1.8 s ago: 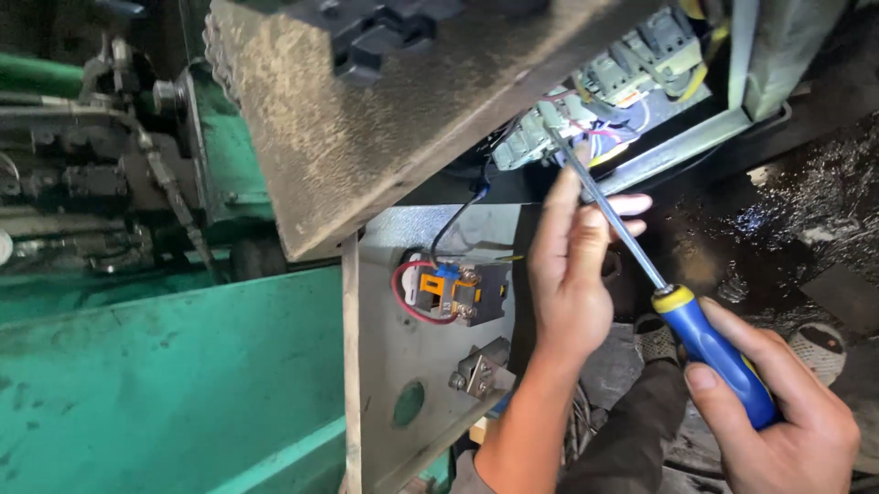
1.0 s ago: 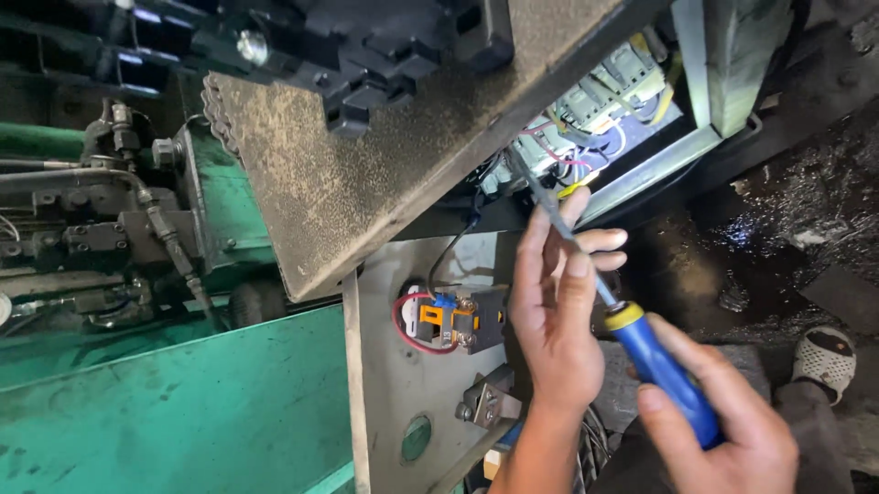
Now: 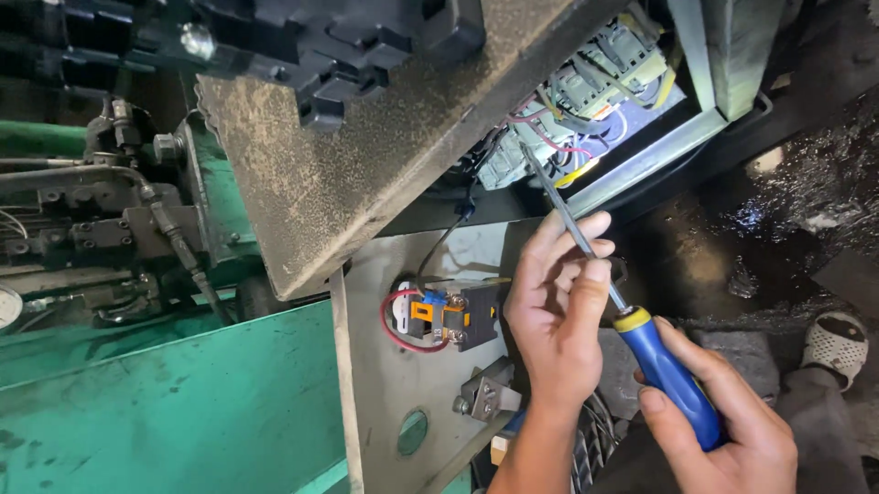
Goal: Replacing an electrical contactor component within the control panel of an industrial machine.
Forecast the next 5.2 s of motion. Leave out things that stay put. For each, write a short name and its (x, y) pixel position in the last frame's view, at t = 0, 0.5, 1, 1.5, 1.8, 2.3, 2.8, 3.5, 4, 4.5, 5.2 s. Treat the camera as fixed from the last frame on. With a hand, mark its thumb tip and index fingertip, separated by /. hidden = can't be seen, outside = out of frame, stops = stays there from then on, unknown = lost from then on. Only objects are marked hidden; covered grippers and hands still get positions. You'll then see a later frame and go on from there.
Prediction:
blue and yellow screwdriver: (629, 316) (626, 302) (623, 303) (629, 295) (623, 295) (615, 300) (642, 293) (659, 279) (658, 278) (649, 289) (706, 210)
left hand: (598, 262)/(567, 208) (597, 258)/(562, 204) (593, 256)/(567, 205) (598, 261)/(572, 212) (607, 253)/(594, 222) (591, 250)/(592, 231) (584, 235)/(549, 196) (610, 260)/(547, 209) (608, 262)/(573, 208) (584, 267)/(609, 233) (621, 273)/(578, 239)
right hand: (644, 393)/(667, 328) (652, 373)/(666, 313) (654, 375)/(662, 315) (688, 364)/(653, 308) (672, 360)/(649, 313) (626, 351)/(646, 291) (706, 385)/(675, 321) (714, 344)/(712, 284) (719, 346)/(711, 292) (675, 350)/(695, 296) (762, 329)/(790, 277)

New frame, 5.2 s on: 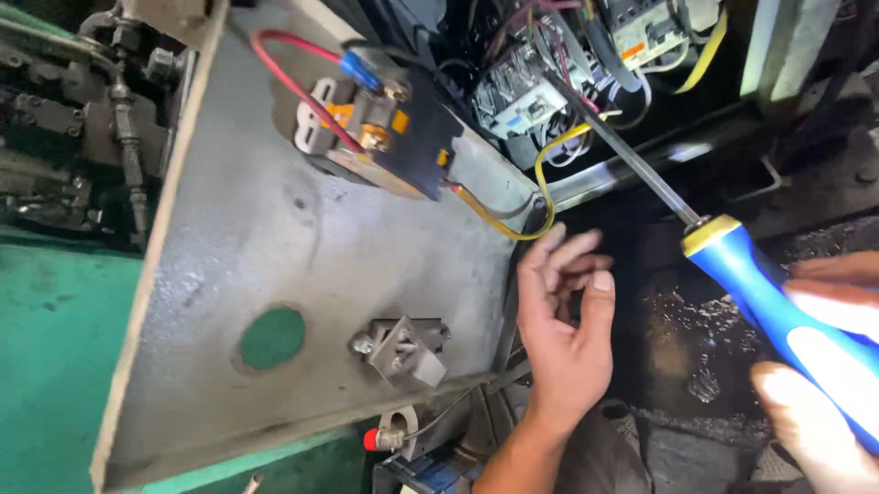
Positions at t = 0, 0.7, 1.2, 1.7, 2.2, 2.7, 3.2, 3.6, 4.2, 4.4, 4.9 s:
blue and yellow screwdriver: (706, 231) (635, 275) (626, 275) (626, 284) (628, 281) (619, 275) (615, 288) (634, 264) (610, 274) (612, 270) (627, 285)
left hand: (601, 279)/(563, 233) (580, 263)/(625, 241) (602, 210)/(602, 222) (592, 206)/(620, 223) (601, 224)/(613, 248) (590, 204)/(601, 213) (582, 199)/(623, 198) (586, 223)/(621, 210) (577, 194)/(598, 178) (576, 188)/(585, 160) (581, 187)/(562, 145)
right hand: (743, 377)/(785, 320) (657, 380)/(687, 312) (639, 393)/(686, 336) (633, 396)/(703, 359) (628, 386)/(693, 343) (609, 387)/(682, 341) (631, 407)/(650, 352) (676, 385)/(700, 325) (680, 382)/(649, 331) (633, 382)/(656, 330) (657, 403)/(679, 351)

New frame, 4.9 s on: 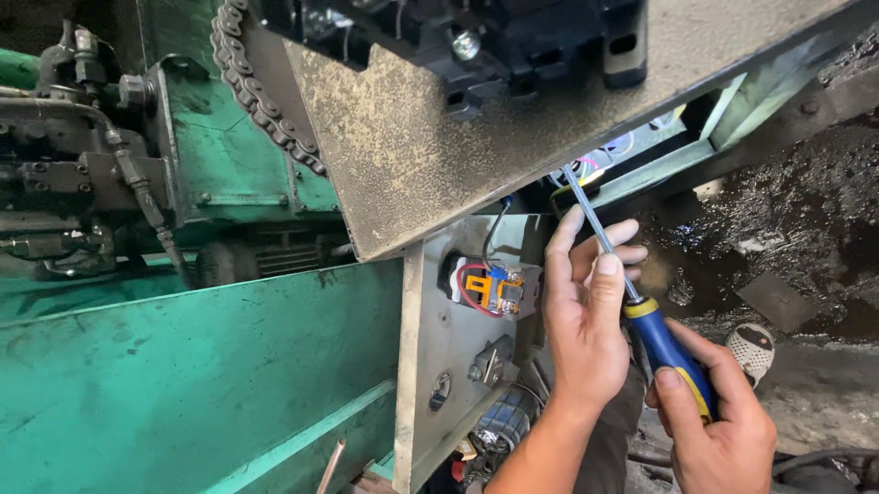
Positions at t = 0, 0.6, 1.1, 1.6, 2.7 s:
blue and yellow screwdriver: (637, 303) (612, 299) (610, 295) (613, 295) (708, 356)
left hand: (606, 258)/(581, 207) (601, 265)/(553, 213) (598, 260)/(559, 208) (596, 256)/(556, 207) (578, 198)/(533, 171)
right hand: (662, 373)/(673, 332) (638, 364)/(640, 324) (636, 355)/(635, 318) (645, 360)/(643, 322) (744, 395)/(729, 373)

